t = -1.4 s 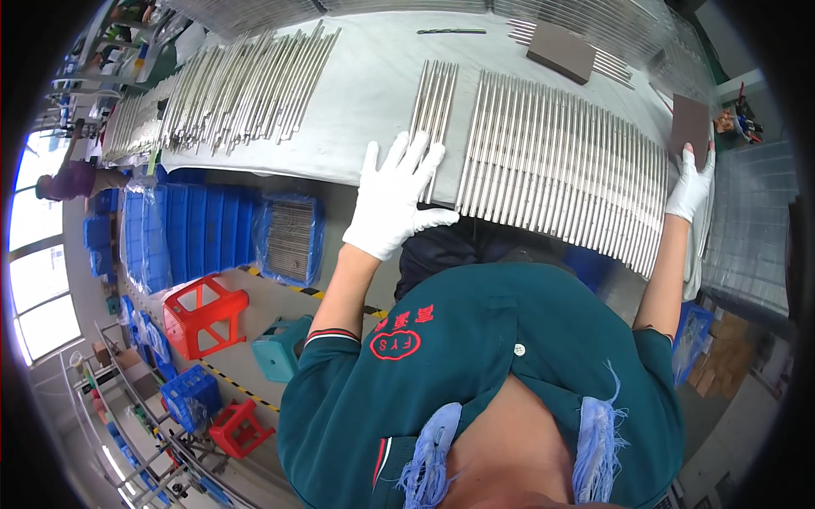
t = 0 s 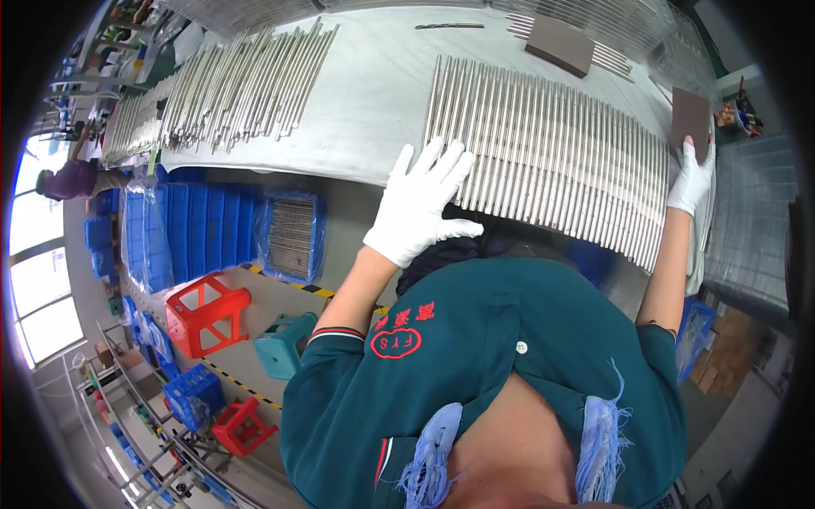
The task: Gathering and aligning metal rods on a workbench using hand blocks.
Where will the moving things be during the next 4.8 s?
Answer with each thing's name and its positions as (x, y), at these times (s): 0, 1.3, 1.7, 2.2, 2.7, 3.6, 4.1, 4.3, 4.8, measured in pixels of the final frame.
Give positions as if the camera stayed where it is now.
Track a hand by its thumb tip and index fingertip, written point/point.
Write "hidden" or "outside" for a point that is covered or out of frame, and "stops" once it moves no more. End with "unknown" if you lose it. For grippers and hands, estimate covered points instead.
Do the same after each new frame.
brown sanding block: (690, 122) (689, 122) (687, 121) (688, 124) (690, 123) (698, 126) (714, 140) stops
left hand: (481, 238)/(465, 154) (478, 226)/(462, 147) (511, 246)/(510, 165) (493, 225)/(481, 147) (543, 250)/(563, 179) (537, 259)/(562, 188) (515, 246)/(535, 173) (563, 267)/(599, 204) (537, 262)/(571, 200)
right hand: (687, 135)/(708, 133) (688, 134)/(706, 132) (687, 133)/(704, 131) (686, 135)/(705, 133) (686, 135)/(705, 133) (693, 138)/(709, 137) (708, 154)/(719, 152) stops

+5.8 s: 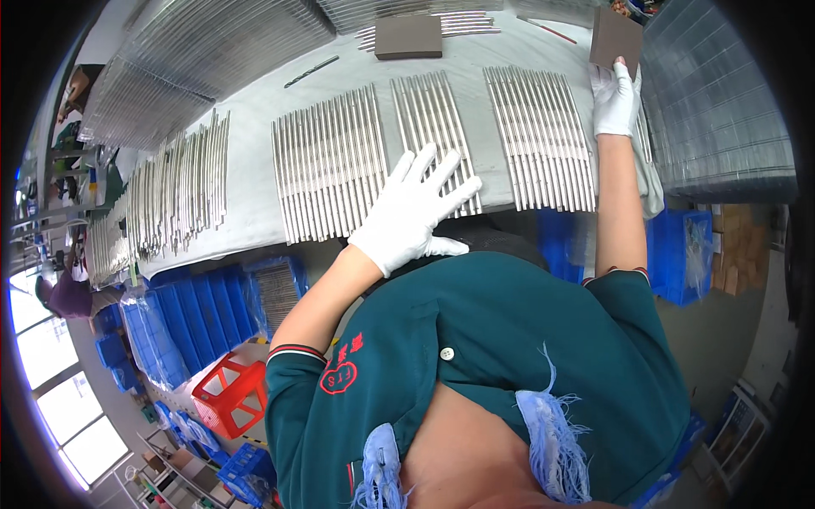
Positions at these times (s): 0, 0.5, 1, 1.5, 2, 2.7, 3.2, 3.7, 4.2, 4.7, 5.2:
brown sanding block: (616, 42) (622, 43) (622, 43) (620, 45) (621, 41) (625, 43) (621, 45) (608, 36) (527, 48) (456, 90) (410, 119)
row of metal rods: (433, 145) (429, 150) (431, 150) (434, 150) (437, 150) (423, 150) (407, 152) (401, 153) (399, 153) (395, 155) (389, 157)
left hand: (466, 254)/(479, 177) (536, 249)/(574, 194) (484, 258)/(517, 196) unknown
right hand: (617, 60)/(621, 50) (620, 61)/(626, 50) (622, 60)/(627, 50) (620, 59)/(621, 49) (624, 60)/(620, 50) (635, 69)/(624, 52) (633, 69)/(620, 49) (627, 65)/(612, 44) (541, 61)/(552, 31) (482, 109)/(468, 63) (443, 128)/(409, 95)

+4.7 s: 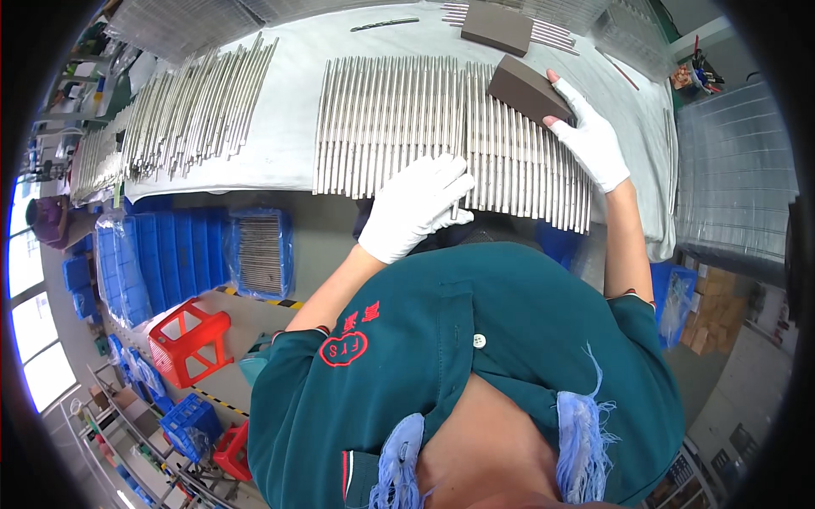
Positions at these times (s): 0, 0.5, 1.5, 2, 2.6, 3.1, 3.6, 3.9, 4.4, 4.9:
brown sanding block: (530, 93) (483, 103) (469, 103) (587, 90) (563, 98) (489, 111) (522, 110) (523, 111) (528, 114) (614, 83)
left hand: (462, 221)/(472, 179) (472, 221)/(476, 183) (474, 221)/(476, 180) (468, 221)/(471, 176) (479, 209)/(498, 171) (486, 225)/(494, 196) (490, 226)/(495, 197) (489, 224)/(495, 196) (489, 226)/(497, 196) (486, 225)/(500, 187)
right hand: (548, 119)/(550, 73) (512, 123)/(489, 80) (503, 120)/(483, 79) (600, 119)/(614, 78) (578, 129)/(588, 87) (527, 131)/(511, 88) (541, 127)/(524, 87) (544, 129)/(531, 90) (547, 128)/(529, 89) (617, 111)/(640, 79)

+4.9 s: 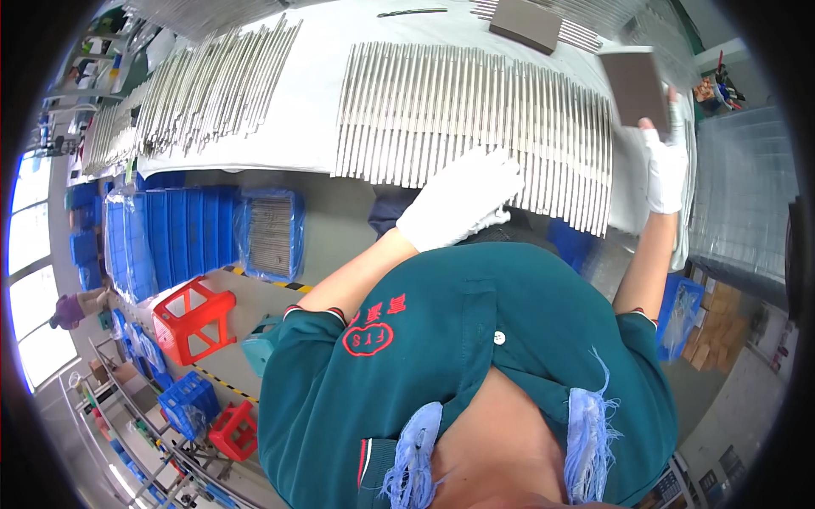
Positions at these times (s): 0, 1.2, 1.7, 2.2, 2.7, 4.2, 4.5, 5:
brown sanding block: (635, 88) (575, 51) (585, 51) (625, 71) (510, 20) (594, 49) (460, 22) (524, 36)
row of metal rods: (476, 126) (496, 133) (500, 131) (493, 128) (494, 131) (488, 129) (488, 127) (499, 132)
left hand: (501, 220)/(518, 183) (576, 266)/(614, 250) (573, 265)/(612, 252) (592, 277)/(631, 260) (538, 242)/(581, 209) (567, 248)/(609, 208) (513, 239)/(545, 172) (548, 258)/(593, 219)
right hand: (638, 116)/(661, 86) (616, 67)/(571, 60) (622, 64)/(588, 53) (656, 90)/(617, 76) (559, 35)/(518, 31) (625, 65)/(581, 53) (507, 24)/(463, 35) (564, 45)/(521, 51)

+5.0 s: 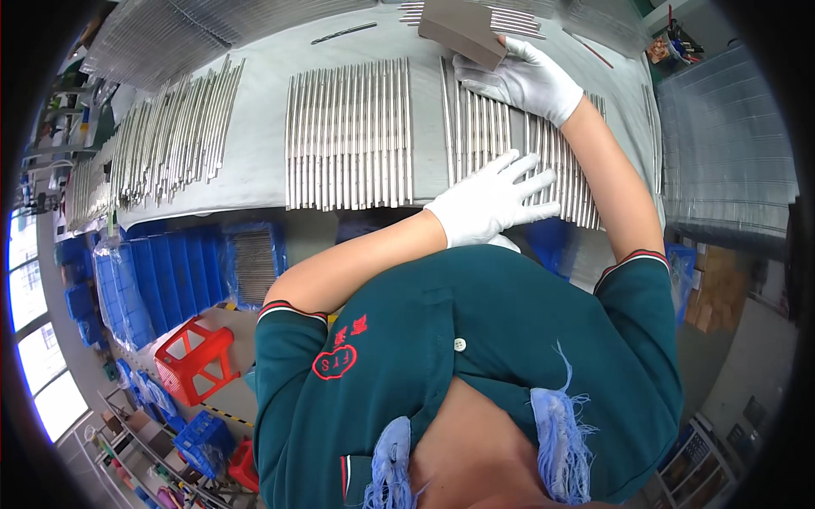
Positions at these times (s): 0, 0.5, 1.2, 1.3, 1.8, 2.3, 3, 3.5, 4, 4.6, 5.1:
brown sanding block: (461, 33) (408, 34) (444, 20) (394, 29) (390, 35) (415, 31) (454, 26) (276, 48) (340, 32) (291, 47) outside
row of metal rods: (448, 136) (440, 134) (409, 130) (410, 129) (416, 132) (424, 134) (434, 131) (375, 135) (428, 129) (375, 140) (451, 133)
left hand: (517, 254)/(558, 207) (478, 245)/(511, 191) (467, 235)/(484, 167) (443, 230)/(452, 159) (441, 231)/(448, 162) (437, 238)/(449, 172) (414, 228)/(407, 155) (380, 222)/(367, 162) (412, 239)/(427, 191) (365, 224)/(362, 173) (373, 159)/(354, 111)
right hand: (502, 35)/(461, 49) (450, 32)/(414, 48) (484, 25)/(437, 35) (438, 24)/(394, 41) (426, 30)/(390, 48) unknown

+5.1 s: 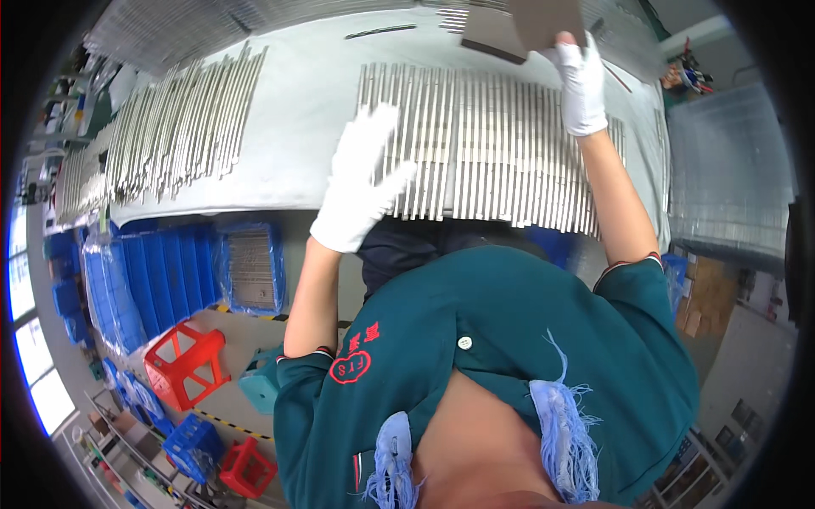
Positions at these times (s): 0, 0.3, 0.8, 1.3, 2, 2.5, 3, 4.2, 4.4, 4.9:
brown sanding block: (548, 19) (647, 78) (647, 79) (665, 97) (657, 90) (654, 90) (655, 90) (665, 98) (669, 102) (641, 82)
row of metal rods: (490, 148) (504, 151) (507, 150) (504, 150) (503, 150) (501, 152) (497, 148) (499, 150) (503, 143) (488, 148)
left hand: (411, 167)/(392, 116) (329, 103)/(350, 80) (366, 97)/(375, 93) (458, 184)/(447, 121) (473, 187)/(459, 121) (423, 163)/(394, 105) (517, 218)/(528, 155) (495, 214)/(512, 145) (570, 236)/(601, 186) (567, 232)/(589, 192)
right hand: (557, 37)/(555, 30) (647, 100)/(647, 88) (650, 101)/(639, 90) (664, 115)/(657, 108) (657, 107)/(652, 103) (652, 106)/(648, 102) (652, 104)/(647, 99) (665, 115)/(654, 106) (669, 117)/(659, 109) (641, 96)/(645, 96)

